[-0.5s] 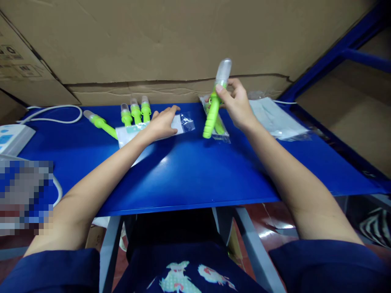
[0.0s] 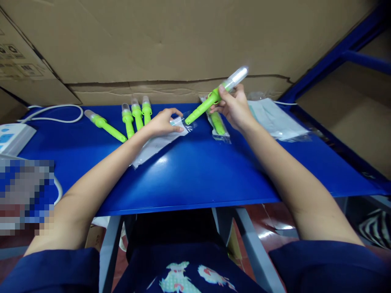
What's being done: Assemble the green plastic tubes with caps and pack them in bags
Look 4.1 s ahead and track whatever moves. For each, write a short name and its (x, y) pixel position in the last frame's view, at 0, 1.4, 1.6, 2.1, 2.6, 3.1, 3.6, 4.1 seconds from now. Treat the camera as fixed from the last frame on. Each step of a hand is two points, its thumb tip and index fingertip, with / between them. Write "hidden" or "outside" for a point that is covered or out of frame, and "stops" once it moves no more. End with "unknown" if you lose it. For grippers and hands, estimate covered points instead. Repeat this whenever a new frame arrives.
green tube with clear cap: (215, 97) (194, 111) (193, 115) (189, 117) (192, 115) (188, 117) (190, 117) (190, 121)
clear plastic bag with paper insert: (162, 141) (167, 140) (170, 144) (170, 143) (171, 144) (170, 142) (169, 142) (176, 149)
left hand: (181, 130)/(182, 117) (188, 129)/(185, 114) (187, 128)/(190, 111) (188, 126)/(188, 106) (191, 117)/(189, 102) (191, 122)/(189, 106) (189, 119)/(188, 105) (196, 116)/(195, 119)
right hand: (216, 85)/(226, 88) (207, 96)/(209, 92) (208, 95)/(214, 91) (206, 98)/(210, 91) (209, 95)/(215, 92) (204, 101)/(210, 92) (203, 98)/(209, 90) (205, 100)/(207, 95)

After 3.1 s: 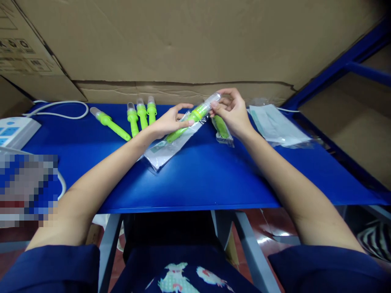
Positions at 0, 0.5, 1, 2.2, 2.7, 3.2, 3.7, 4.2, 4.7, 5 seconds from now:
green tube with clear cap: (192, 119) (194, 119) (194, 123) (193, 120) (185, 127) (179, 138) (180, 140) (181, 144) stops
clear plastic bag with paper insert: (173, 142) (172, 143) (180, 150) (179, 139) (181, 136) (176, 150) (175, 151) (181, 153) stops
left hand: (195, 123)/(193, 108) (194, 121)/(192, 107) (201, 119)/(199, 121) (201, 127)/(197, 120) (202, 125)/(197, 119) (198, 111)/(200, 122) (195, 116)/(193, 121) (195, 113)/(190, 122) (190, 113)/(189, 115) (193, 113)/(190, 115)
right hand: (210, 104)/(216, 95) (209, 100)/(214, 94) (210, 102)/(212, 98) (211, 100)/(212, 98) (208, 99)/(199, 101) (193, 113)/(191, 108) (193, 115)/(197, 113) (191, 116)/(189, 110) (192, 114)/(192, 118) (192, 116)/(195, 121)

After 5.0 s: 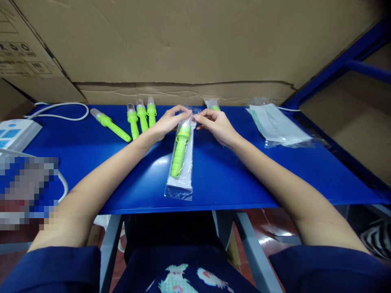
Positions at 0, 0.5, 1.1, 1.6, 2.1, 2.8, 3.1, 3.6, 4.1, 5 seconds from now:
green tube with clear cap: (181, 146) (182, 149) (179, 148) (179, 147) (179, 147) (183, 147) (183, 148) (189, 151) stops
clear plastic bag with paper insert: (181, 156) (181, 158) (178, 156) (178, 156) (179, 155) (182, 154) (183, 155) (192, 155) stops
right hand: (192, 116)/(195, 121) (193, 116)/(193, 116) (192, 118)/(194, 116) (192, 119)/(201, 112) (191, 121)/(192, 114) (197, 112)/(203, 109) (197, 111)/(194, 118) (190, 120)/(187, 119) (189, 121)/(187, 122) (193, 120)/(193, 115)

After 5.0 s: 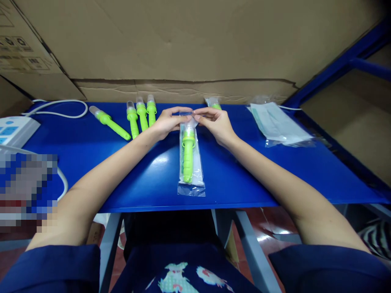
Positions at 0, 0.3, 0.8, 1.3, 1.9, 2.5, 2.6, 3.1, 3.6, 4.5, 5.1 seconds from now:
green tube with clear cap: (189, 150) (189, 149) (190, 149) (187, 144) (190, 145) (190, 145) (191, 146) (192, 145) (191, 146) (191, 145) (193, 136)
clear plastic bag with paper insert: (191, 155) (191, 155) (192, 155) (191, 151) (192, 150) (193, 151) (193, 151) (195, 151) (193, 152) (191, 151) (196, 140)
left hand: (192, 118)/(192, 112) (194, 118)/(191, 114) (196, 110)/(195, 117) (185, 113)/(186, 109) (192, 109)/(187, 106) (196, 112)/(191, 109) (195, 114)/(191, 109) (195, 106)/(190, 114) (193, 108)/(192, 118) (196, 106)/(192, 119) (186, 118)/(183, 107)
right hand: (193, 118)/(194, 113) (193, 119)/(193, 116) (194, 121)/(195, 120) (195, 109)/(195, 120) (195, 109)/(187, 123) (193, 113)/(190, 119) (199, 105)/(190, 118) (194, 113)/(195, 119) (193, 115)/(201, 118) (196, 111)/(200, 121) (196, 116)/(197, 105)

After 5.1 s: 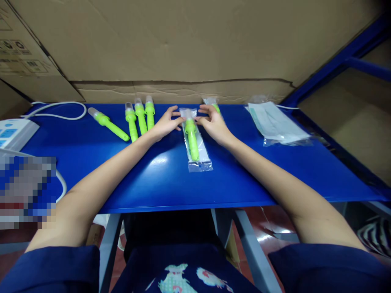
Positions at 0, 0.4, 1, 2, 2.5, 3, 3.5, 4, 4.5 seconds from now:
green tube with clear cap: (192, 137) (193, 134) (199, 125) (199, 118) stops
clear plastic bag with paper insert: (195, 141) (195, 137) (200, 127) (201, 122) stops
green tube with clear cap: (150, 115) (150, 115) (153, 114) (168, 120) (169, 118) (170, 116) (171, 116) (170, 118) (179, 118)
clear plastic bag with paper insert: (273, 122) (273, 122) (273, 122) (273, 122) (264, 113) (262, 82) (255, 82) (226, 101) (196, 132)
left hand: (184, 119)/(181, 108) (172, 115)/(174, 106) (165, 122)/(158, 108) (174, 124)/(176, 111) (174, 125)/(178, 112) (174, 124)/(179, 112) (173, 122)/(179, 112) (172, 121)/(177, 110) unknown
right hand: (194, 117)/(195, 106) (187, 132)/(184, 122) (197, 118)/(197, 121) (251, 116)/(259, 115) (264, 111)/(264, 104) (268, 80)/(260, 85) (258, 85)/(259, 87) (230, 96)/(245, 82) (192, 129)/(192, 119)

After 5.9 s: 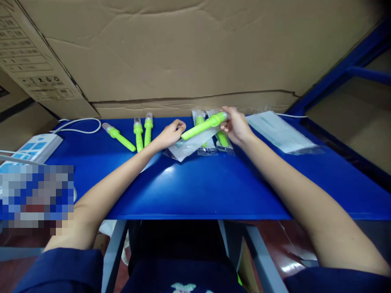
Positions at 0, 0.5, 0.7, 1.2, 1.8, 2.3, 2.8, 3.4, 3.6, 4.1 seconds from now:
green tube with clear cap: (206, 125) (222, 118) (220, 119) (220, 119) (219, 120) (199, 128) (188, 131) (173, 139) (171, 139) (169, 143)
clear plastic bag with paper insert: (191, 144) (181, 141) (168, 136) (167, 136) (159, 145) (162, 148) (160, 149) (164, 146) (164, 146) (163, 149)
left hand: (184, 124)/(187, 126) (171, 143)/(177, 134) (155, 135)/(162, 128) (186, 141)/(184, 127) (179, 132)/(178, 135) (185, 133)/(183, 137) (184, 136)/(185, 133) (187, 133)/(186, 131) (187, 131)/(186, 130) (190, 133)/(187, 132)
right hand: (219, 106)/(220, 112) (234, 101)/(238, 109) (231, 101)/(235, 109) (230, 102)/(236, 106) (230, 102)/(236, 106) (209, 113)/(214, 114) (204, 116)/(207, 117) (194, 125)/(199, 124) (190, 131)/(194, 122) (185, 138)/(191, 130)

